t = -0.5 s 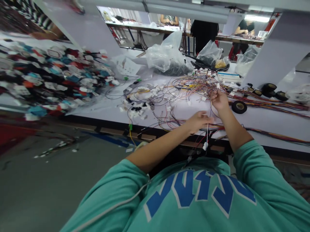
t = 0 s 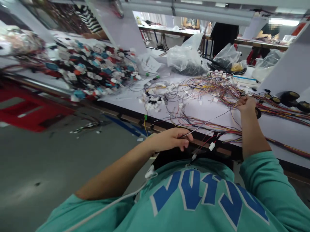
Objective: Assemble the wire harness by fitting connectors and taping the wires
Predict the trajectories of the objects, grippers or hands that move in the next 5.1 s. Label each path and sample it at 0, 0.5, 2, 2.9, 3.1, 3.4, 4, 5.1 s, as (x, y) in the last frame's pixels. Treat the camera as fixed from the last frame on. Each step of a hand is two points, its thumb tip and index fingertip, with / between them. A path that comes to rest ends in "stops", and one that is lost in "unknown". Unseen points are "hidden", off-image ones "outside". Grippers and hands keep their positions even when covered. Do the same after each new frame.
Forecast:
left hand: (191, 145)/(191, 146) (187, 146)/(187, 148) (191, 135)/(191, 136) (188, 125)/(186, 126) stops
right hand: (243, 93)/(246, 96) (270, 101)/(273, 98) (205, 117)/(203, 118) (209, 120)/(208, 122) (209, 120)/(208, 122) (210, 118)/(210, 120) (213, 117)/(211, 118) (209, 117)/(209, 118)

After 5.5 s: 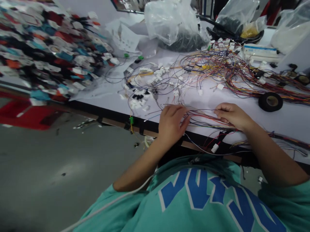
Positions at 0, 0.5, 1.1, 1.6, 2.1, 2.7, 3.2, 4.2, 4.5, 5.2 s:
thin dark wire: (203, 110) (213, 106) (217, 99) (222, 105) (220, 108) (222, 107) (223, 108) (223, 109) (225, 106) (219, 106)
left hand: (189, 116)/(189, 111) (206, 119)/(205, 118) (213, 121)/(210, 124) (209, 119)/(209, 119) (210, 116)/(208, 117) (208, 113)/(205, 115) (208, 113)/(204, 115) (207, 114)/(205, 115) (207, 114)/(206, 114) (217, 118)/(215, 116)
right hand: (214, 113)/(216, 115) (217, 108)/(221, 110) (223, 103)/(226, 104) (234, 120)/(232, 122) (235, 127)/(232, 126) (240, 123)/(235, 125) (241, 121)/(237, 124) (242, 126)/(236, 127) (244, 122)/(240, 124) (222, 116)/(223, 120)

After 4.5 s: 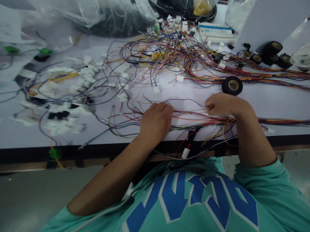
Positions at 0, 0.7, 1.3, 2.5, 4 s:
thin dark wire: (190, 99) (179, 103) (254, 17) (176, 76) (167, 73)
left hand: (172, 113)/(172, 112) (184, 116)/(183, 112) (175, 109)/(175, 110) (34, 136)/(37, 129) (57, 89)/(72, 85)
right hand: (213, 112)/(209, 115) (186, 114)/(189, 117) (242, 61)/(247, 65) (177, 81)/(180, 89) (164, 78)/(167, 81)

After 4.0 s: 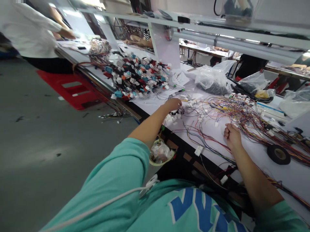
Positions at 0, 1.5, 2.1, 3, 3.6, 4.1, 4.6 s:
wire with green connector: hidden hidden hidden (201, 161) (192, 157) (170, 169) hidden
left hand: (178, 106)/(181, 106) (181, 81)/(181, 81) (216, 129)/(217, 129) (232, 130)/(235, 128) (233, 138)/(230, 138) (229, 163)/(227, 164) (216, 197)/(219, 200)
right hand: (226, 123)/(227, 125) (225, 124)/(225, 126) (229, 120)/(224, 124) (219, 125)/(223, 129) unknown

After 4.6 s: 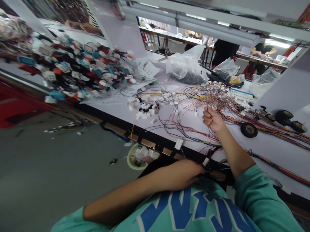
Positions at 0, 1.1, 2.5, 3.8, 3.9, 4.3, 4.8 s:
large white multi-pin connector with white and blue wires: (179, 144) (179, 144) (179, 144) (179, 144) (180, 144) (184, 133) (187, 134)
thin dark wire: (207, 108) (190, 119) (183, 122) (186, 121) (186, 121) (194, 129) (195, 136)
left hand: (198, 181)/(202, 182) (191, 119)/(190, 120) (183, 117)/(183, 123) (180, 151)/(184, 141) (181, 150)/(184, 140) (184, 139)/(186, 129) (187, 140)/(189, 131)
right hand: (206, 106)/(206, 110) (192, 127)/(196, 133) (179, 126)/(182, 131) (186, 126)/(188, 125) (185, 127)/(188, 126) (193, 129)/(196, 131) (196, 139)/(198, 141)

